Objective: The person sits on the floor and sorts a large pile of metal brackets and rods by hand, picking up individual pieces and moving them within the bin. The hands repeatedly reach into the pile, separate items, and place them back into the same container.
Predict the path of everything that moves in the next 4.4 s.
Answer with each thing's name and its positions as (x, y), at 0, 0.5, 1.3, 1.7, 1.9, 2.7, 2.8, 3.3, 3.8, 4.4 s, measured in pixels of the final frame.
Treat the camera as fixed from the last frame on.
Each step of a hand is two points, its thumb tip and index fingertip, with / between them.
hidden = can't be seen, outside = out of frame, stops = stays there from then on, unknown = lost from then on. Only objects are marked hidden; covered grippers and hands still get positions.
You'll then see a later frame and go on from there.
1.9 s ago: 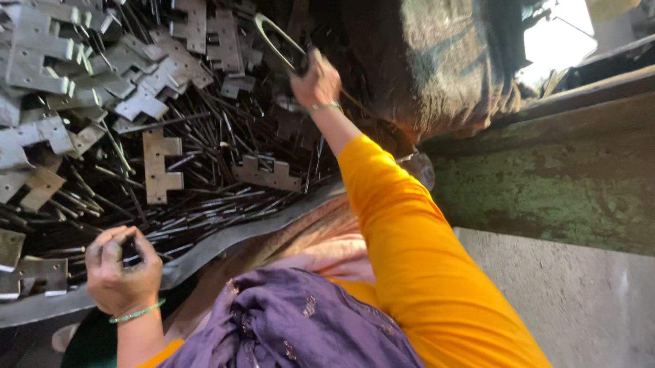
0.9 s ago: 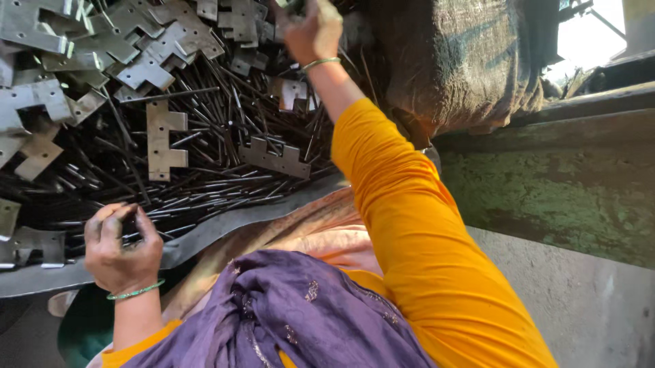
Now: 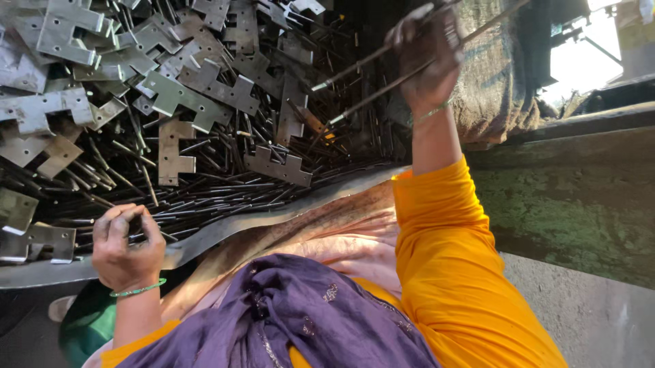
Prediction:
long U-shaped metal tongs: (409, 56) (333, 46) (364, 22) (319, 50) (331, 46) (92, 143) (120, 143) (322, 45) (288, 52) (209, 41)
left hand: (139, 214)/(139, 214) (139, 212)/(138, 216) (142, 209)/(142, 212) (148, 211)/(147, 211) (147, 212)/(145, 211) (148, 215)/(149, 213) (147, 212)/(148, 212) (142, 203)/(139, 202) (141, 203)/(139, 202) (132, 198)/(132, 197)
right hand: (450, 27)/(423, 18) (322, 51)/(337, 52) (345, 28)/(340, 14) (313, 56)/(326, 58) (324, 48)/(333, 55) (54, 180)/(12, 127) (108, 170)/(81, 123) (327, 41)/(314, 23) (293, 53)/(299, 45) (171, 55)/(181, 28)

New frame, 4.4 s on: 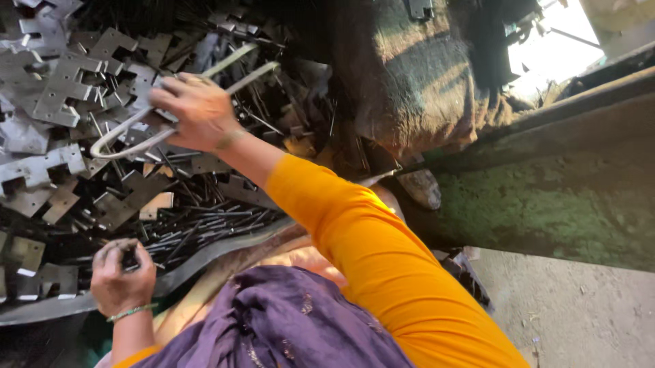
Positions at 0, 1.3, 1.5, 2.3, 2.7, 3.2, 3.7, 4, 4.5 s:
long U-shaped metal tongs: (184, 107) (94, 161) (96, 151) (28, 88) (39, 82) (186, 193) (39, 115) (31, 132) (168, 204)
left hand: (135, 248)/(136, 247) (144, 227)/(144, 221) (81, 221)/(82, 208) (53, 228)/(23, 211) (53, 227)/(22, 209) (52, 220)/(11, 213) (40, 225)/outside (35, 222)/outside (52, 226)/outside
right hand: (153, 124)/(158, 102) (134, 168)/(106, 150) (158, 189)/(149, 157) (90, 125)/(73, 85) (111, 125)/(102, 98) (254, 211)/(231, 170) (117, 133)/(107, 111) (102, 161)/(87, 132) (264, 220)/(240, 197)

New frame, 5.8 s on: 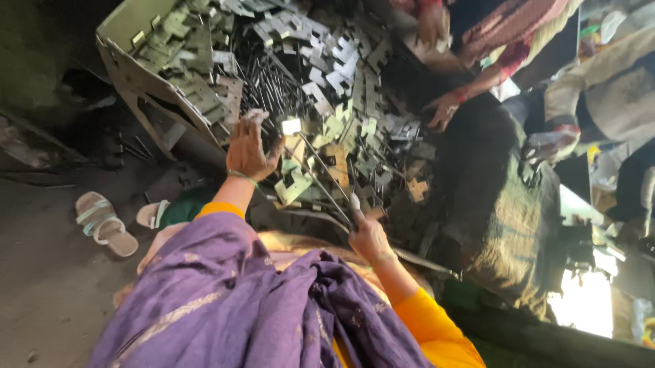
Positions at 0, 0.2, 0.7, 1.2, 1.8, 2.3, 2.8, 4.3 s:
long U-shaped metal tongs: (325, 179) (358, 171) (249, 68) stops
pale pink cloth: (292, 248) (292, 248) (292, 248) (292, 248) (291, 276) (328, 301) (394, 268) (367, 315)
left hand: (281, 141)/(265, 116) (285, 149)/(270, 124) (266, 153)/(253, 129) (132, 245)/(140, 235) (145, 298)/(145, 275) (169, 209)/(166, 203) (222, 114)/(215, 109) (248, 145)/(244, 136)
right hand: (357, 232)/(355, 212) (357, 204)/(356, 190) (312, 139)/(315, 105) (438, 266)/(444, 257) (414, 350)/(417, 333) (453, 329)/(455, 328) (491, 315)/(498, 313) outside

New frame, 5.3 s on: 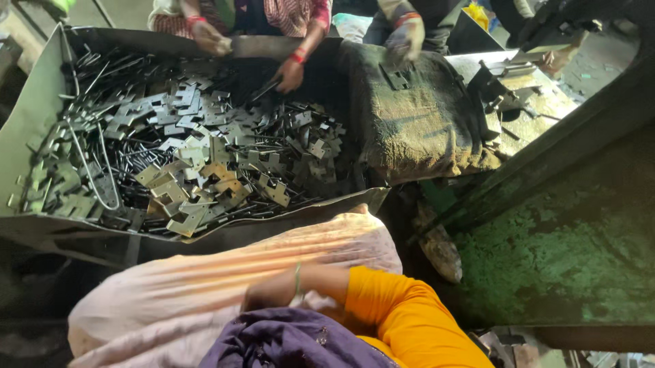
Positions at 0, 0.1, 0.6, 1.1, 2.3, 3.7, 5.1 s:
pale pink cloth: (235, 281) (237, 269) (281, 260) stops
notched steel hinge plate: hidden hidden hidden (308, 191) (331, 182) (356, 159) hidden
notched steel hinge plate: hidden hidden hidden (223, 220) (185, 220) (346, 149) hidden
left hand: (134, 194)/(125, 186) (144, 193)/(136, 184) (286, 277)/(288, 269) (232, 234)/(210, 207) (164, 202)/(163, 182) (239, 198)/(209, 178) (259, 208)/(260, 207)
right hand: (266, 326)/(249, 323) (272, 334)/(257, 332) (303, 216)/(295, 213) (316, 195)/(315, 183) (333, 174)/(331, 168) (363, 169)/(355, 161) (346, 179)/(351, 162)

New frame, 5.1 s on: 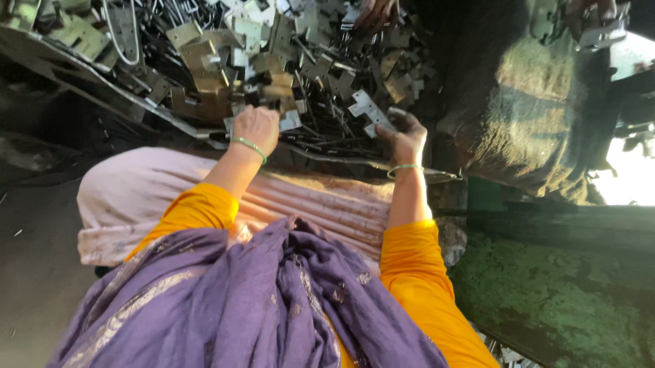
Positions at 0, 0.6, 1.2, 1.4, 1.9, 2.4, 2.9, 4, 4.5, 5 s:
notched steel hinge plate: (370, 112) (365, 92) (360, 100) (349, 110) (554, 90) (540, 116) (540, 116) hidden hidden hidden
notched steel hinge plate: (268, 123) (262, 112) (349, 104) (338, 113) (550, 92) (529, 113) (529, 113) hidden hidden hidden
notched steel hinge plate: hidden hidden hidden (286, 94) (198, 83) (308, 132) (261, 97) (338, 125) (551, 90) (525, 101)
notched steel hinge plate: hidden hidden hidden hidden hidden (395, 89) (370, 92) (349, 120) (557, 90) (536, 103)
notched steel hinge plate: hidden hidden hidden hidden hidden hidden hidden (196, 66) (222, 66) (206, 50)
left hand: (271, 122)/(273, 120) (273, 96)/(283, 88) (278, 100)/(256, 50) (282, 98)/(267, 69) (158, 53)/(181, 49) (306, 137)/(310, 131) (273, 95)/(272, 93) (236, 83)/(183, 57) (230, 88)/(217, 71) (210, 44)/(206, 37)
right hand: (380, 125)/(393, 107) (363, 120)/(371, 94) (362, 120)/(363, 98) (350, 127)/(352, 107) (530, 124)/(531, 113) (381, 96)/(391, 85) (390, 99)/(391, 88) (356, 139)/(354, 115) (536, 103)/(565, 77) (377, 116)/(398, 113)

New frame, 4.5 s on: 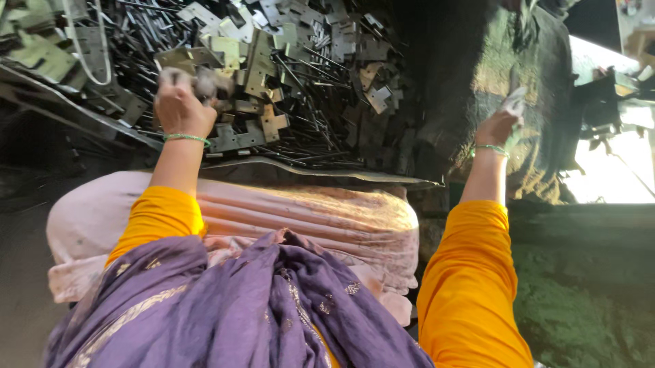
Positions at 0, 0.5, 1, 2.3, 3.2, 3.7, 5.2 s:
notched steel hinge plate: (511, 102) (489, 113) (489, 113) hidden hidden hidden hidden
notched steel hinge plate: (516, 102) (498, 114) (498, 114) hidden hidden hidden hidden
notched steel hinge plate: (200, 82) (186, 70) (261, 140) (347, 123) (480, 125) (480, 125) hidden
notched steel hinge plate: hidden (361, 114) (362, 113) (359, 117) (489, 125) (489, 125) hidden
notched steel hinge plate: hidden hidden (179, 82) (179, 82) (169, 92) (258, 97) (374, 122)
copper-tinted hinge plate: (272, 123) (272, 123) (272, 123) (272, 123) (273, 120) (316, 132) (388, 114)
left hand: (206, 101)/(193, 85) (187, 60)/(182, 53) (273, 151)/(264, 144) (273, 126)/(237, 93) (161, 82)/(158, 82) (259, 108)/(259, 99) (220, 81)/(169, 54)
right hand: (498, 114)/(522, 90) (354, 127)/(373, 123) (362, 116)/(366, 106) (368, 139)/(369, 120) (272, 133)/(291, 114) (312, 138)/(312, 130) (388, 130)/(389, 110)

